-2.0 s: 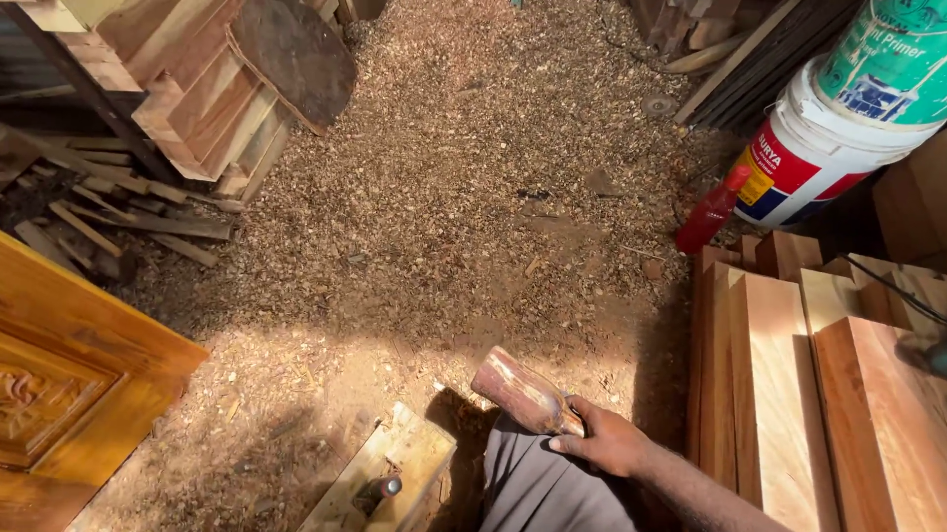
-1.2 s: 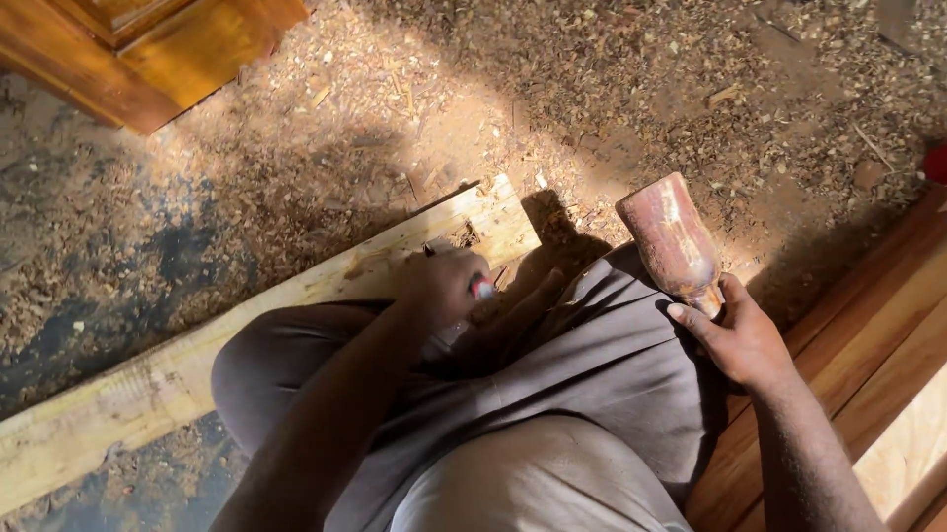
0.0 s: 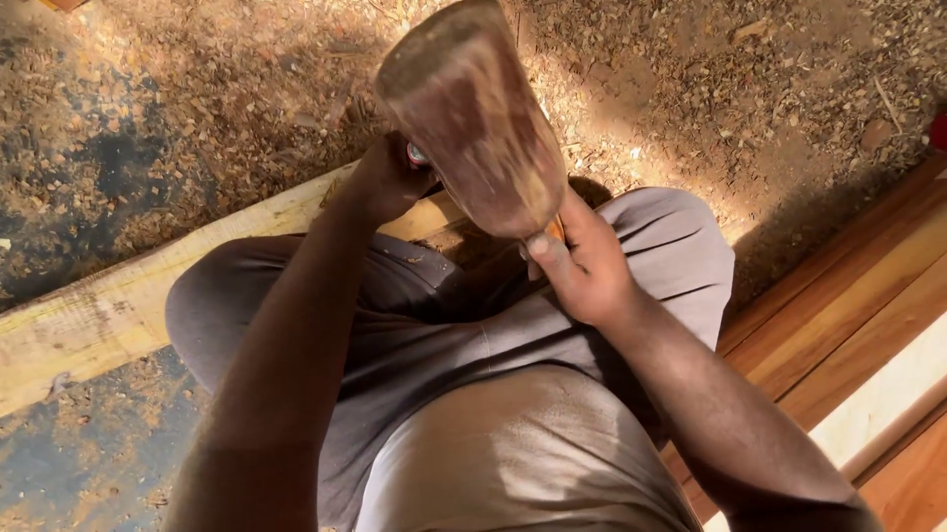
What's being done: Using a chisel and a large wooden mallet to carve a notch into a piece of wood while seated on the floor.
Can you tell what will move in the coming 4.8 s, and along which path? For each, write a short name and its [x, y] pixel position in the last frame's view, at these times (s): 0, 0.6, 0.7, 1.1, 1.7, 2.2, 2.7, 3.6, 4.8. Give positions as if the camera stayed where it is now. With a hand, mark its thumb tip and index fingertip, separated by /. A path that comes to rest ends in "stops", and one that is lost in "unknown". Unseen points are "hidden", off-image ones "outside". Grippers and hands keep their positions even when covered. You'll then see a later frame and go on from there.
large wooden mallet: [485, 140] [459, 151] [459, 124] [477, 132] [531, 175] [538, 149] [522, 143] [491, 175] [512, 173]
chisel with red-ringed metal cap: [417, 154] [418, 171] [416, 154] [415, 160] [465, 198] [433, 161] [417, 126] [410, 156] [432, 176]
left hand: [443, 171]/[450, 149] [453, 180]/[451, 154] [450, 179]/[449, 148] [437, 184]/[437, 171] [460, 224]/[468, 212] [457, 181]/[455, 168] [439, 157]/[436, 139] [440, 170]/[440, 149] [440, 183]/[434, 159]
right hand: [529, 233]/[522, 189] [509, 215]/[516, 192] [518, 212]/[521, 178] [527, 210]/[526, 185] [553, 217]/[543, 231] [556, 214]/[544, 200] [563, 227]/[555, 217] [535, 253]/[535, 243] [519, 214]/[521, 214]

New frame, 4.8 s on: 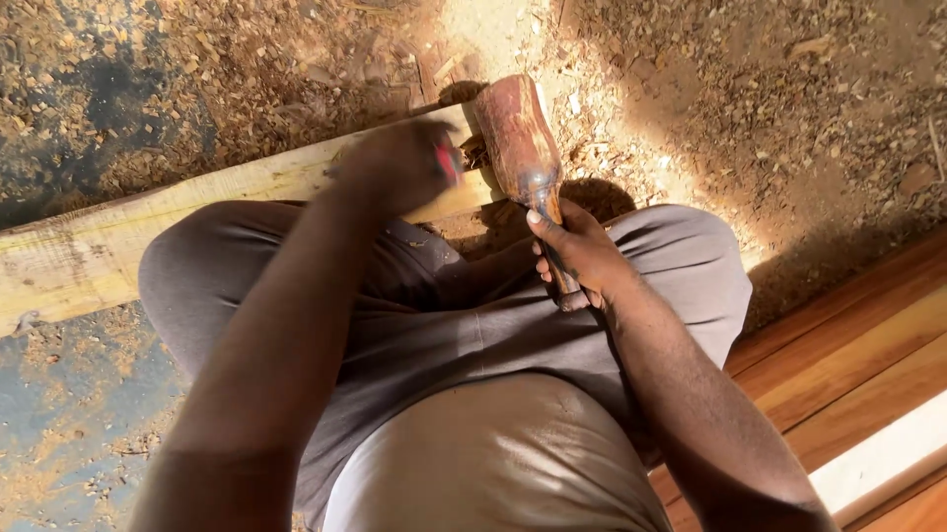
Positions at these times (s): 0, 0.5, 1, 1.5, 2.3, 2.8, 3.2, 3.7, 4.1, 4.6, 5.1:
large wooden mallet: [530, 170] [527, 170] [529, 168] [523, 164] [463, 159] [465, 158] [548, 143] [486, 155] [513, 165] [493, 161] [463, 165]
chisel with red-ringed metal cap: [445, 163] [408, 190] [383, 61] [411, 114] hidden hidden [383, 134] hidden hidden hidden hidden
left hand: [453, 170]/[449, 143] [464, 223]/[441, 191] [432, 72]/[408, 33] [456, 130]/[437, 113] [445, 141]/[446, 135] [458, 146]/[457, 137] [436, 142]/[418, 133] [459, 142]/[462, 136] [447, 140]/[447, 125] [453, 146]/[455, 132] [460, 168]/[459, 146]
right hand: [532, 214]/[533, 213] [532, 215]/[531, 218] [533, 216]/[534, 220] [537, 209]/[531, 211] [511, 234]/[519, 197] [518, 225]/[519, 196] [594, 240]/[574, 217] [536, 226]/[537, 198] [578, 271]/[569, 250] [540, 249]/[533, 208] [517, 229]/[529, 196]

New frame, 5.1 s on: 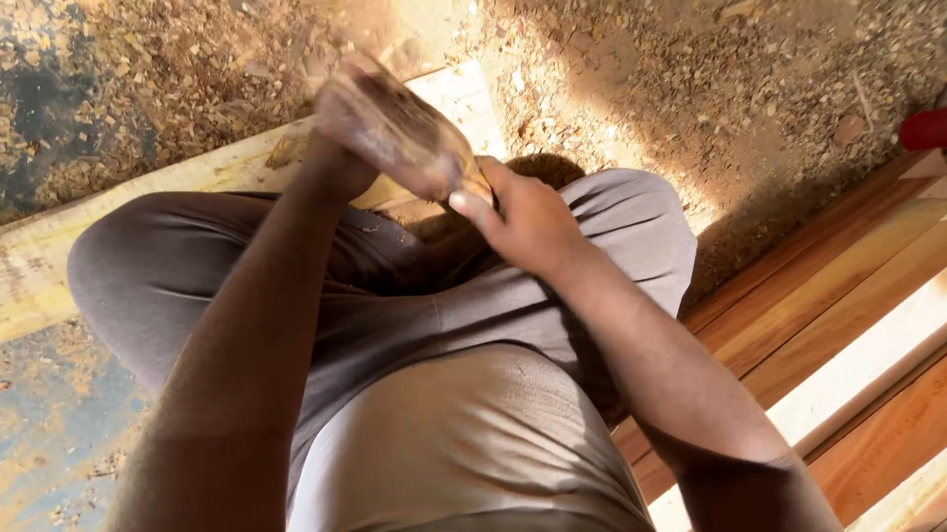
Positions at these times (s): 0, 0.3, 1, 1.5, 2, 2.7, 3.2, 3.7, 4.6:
large wooden mallet: [402, 136] [453, 128] [423, 140] [414, 125] [478, 144] [481, 133] [417, 126] [417, 98] [450, 139]
chisel with red-ringed metal cap: hidden [338, 120] [354, 135] [366, 145] [324, 124] [377, 126] [368, 133] [360, 139] [371, 151]
left hand: [407, 143]/[404, 121] [391, 128]/[386, 111] [408, 130]/[401, 122] [396, 133]/[398, 111] [378, 128]/[367, 121] [417, 129]/[404, 112] [409, 123]/[400, 107] [399, 124]/[395, 114] [409, 149]/[401, 128]
right hand: [462, 198]/[475, 166] [510, 216]/[498, 178] [481, 213]/[491, 174] [464, 199]/[477, 169] [489, 179]/[485, 187] [500, 168]/[487, 188] [479, 201]/[483, 154] [480, 180]/[480, 144] [483, 191]/[480, 187]

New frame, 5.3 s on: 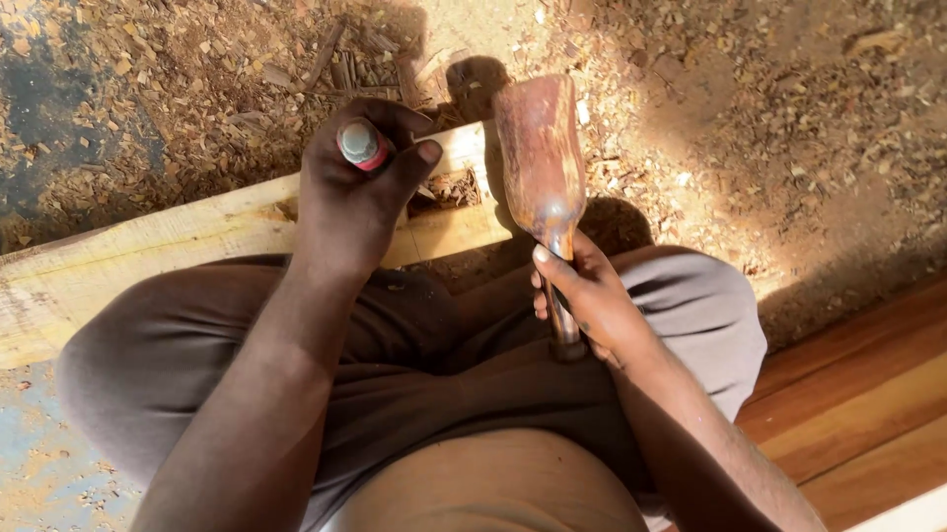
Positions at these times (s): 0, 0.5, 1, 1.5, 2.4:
large wooden mallet: [545, 185] [548, 181] [580, 147] [458, 161] [465, 177]
chisel with red-ringed metal cap: [361, 145] [399, 174] [394, 206] [371, 179] [383, 195]
left hand: [434, 152]/[419, 138] [456, 185]/[442, 161] [435, 205]/[430, 181] [397, 203]/[405, 172] [411, 210]/[401, 185]
right hand: [540, 252]/[535, 244] [535, 236]/[533, 229] [555, 247]/[537, 233] [479, 293]/[508, 155] [511, 309]/[534, 193]

